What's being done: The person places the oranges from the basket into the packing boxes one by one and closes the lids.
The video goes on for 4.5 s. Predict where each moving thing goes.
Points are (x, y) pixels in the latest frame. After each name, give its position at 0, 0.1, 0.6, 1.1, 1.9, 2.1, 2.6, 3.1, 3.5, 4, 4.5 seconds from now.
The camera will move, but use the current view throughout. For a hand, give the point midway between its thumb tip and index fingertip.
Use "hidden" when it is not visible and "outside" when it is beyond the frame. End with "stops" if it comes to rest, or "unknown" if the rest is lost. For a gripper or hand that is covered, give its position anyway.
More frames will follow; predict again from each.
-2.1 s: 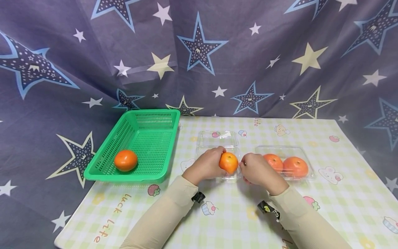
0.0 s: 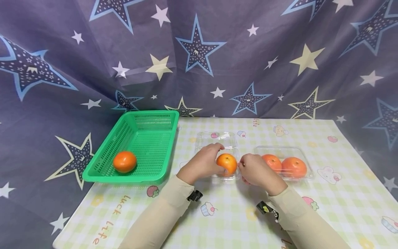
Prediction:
left hand: (220, 159) (218, 158) (213, 152) (203, 144) (173, 130) (166, 126) (149, 121) (141, 121) (135, 125) (131, 134) (131, 144)

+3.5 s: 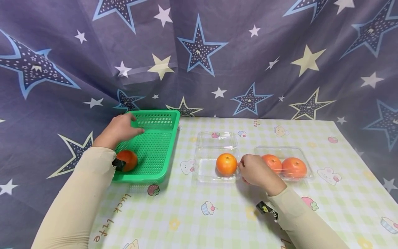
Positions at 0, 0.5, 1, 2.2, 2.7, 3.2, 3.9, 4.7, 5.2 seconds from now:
orange: (127, 160) (127, 160) (127, 160) (128, 161) (128, 162) (127, 159) (134, 143) (141, 129) (150, 128)
left hand: (137, 125) (132, 133) (133, 143) (131, 161) (130, 162) (129, 159) (136, 141) (141, 127) (150, 127)

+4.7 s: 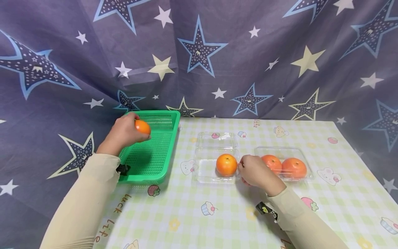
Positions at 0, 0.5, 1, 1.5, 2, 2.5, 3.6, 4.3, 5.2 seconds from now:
orange: (142, 129) (151, 128) (158, 128) (159, 119) (171, 124) (178, 128) (200, 145) (205, 153) (207, 160)
left hand: (141, 128) (150, 128) (158, 126) (159, 116) (169, 119) (179, 125) (198, 145) (202, 153) (203, 160)
right hand: (234, 167) (234, 167) (234, 167) (234, 167) (235, 167) (236, 158) (233, 156) stops

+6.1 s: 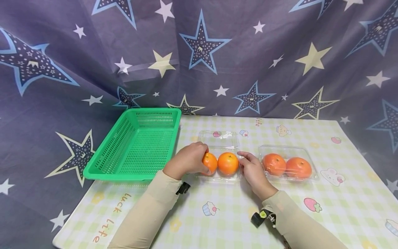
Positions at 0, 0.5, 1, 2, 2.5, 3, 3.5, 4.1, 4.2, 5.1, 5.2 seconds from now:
left hand: (203, 164) (205, 162) (199, 146) (197, 140) (196, 137) (192, 129) (191, 125) (189, 125) (189, 126) (188, 141) (188, 144)
right hand: (234, 156) (234, 156) (234, 156) (234, 148) (234, 147) (235, 145) (236, 143) (235, 142) (236, 143) (239, 146) (239, 148)

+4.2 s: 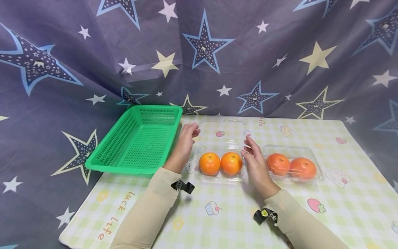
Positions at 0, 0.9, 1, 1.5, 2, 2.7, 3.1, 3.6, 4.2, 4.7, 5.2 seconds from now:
clear plastic clamshell box: (221, 153) (221, 160) stops
left hand: (192, 125) (191, 140) (191, 143) (191, 151) (191, 155) (191, 161) (191, 164) (193, 167) (194, 170) (195, 173) (195, 173)
right hand: (239, 143) (242, 146) (242, 148) (241, 153) (242, 159) (239, 166) (239, 170) (237, 176) stops

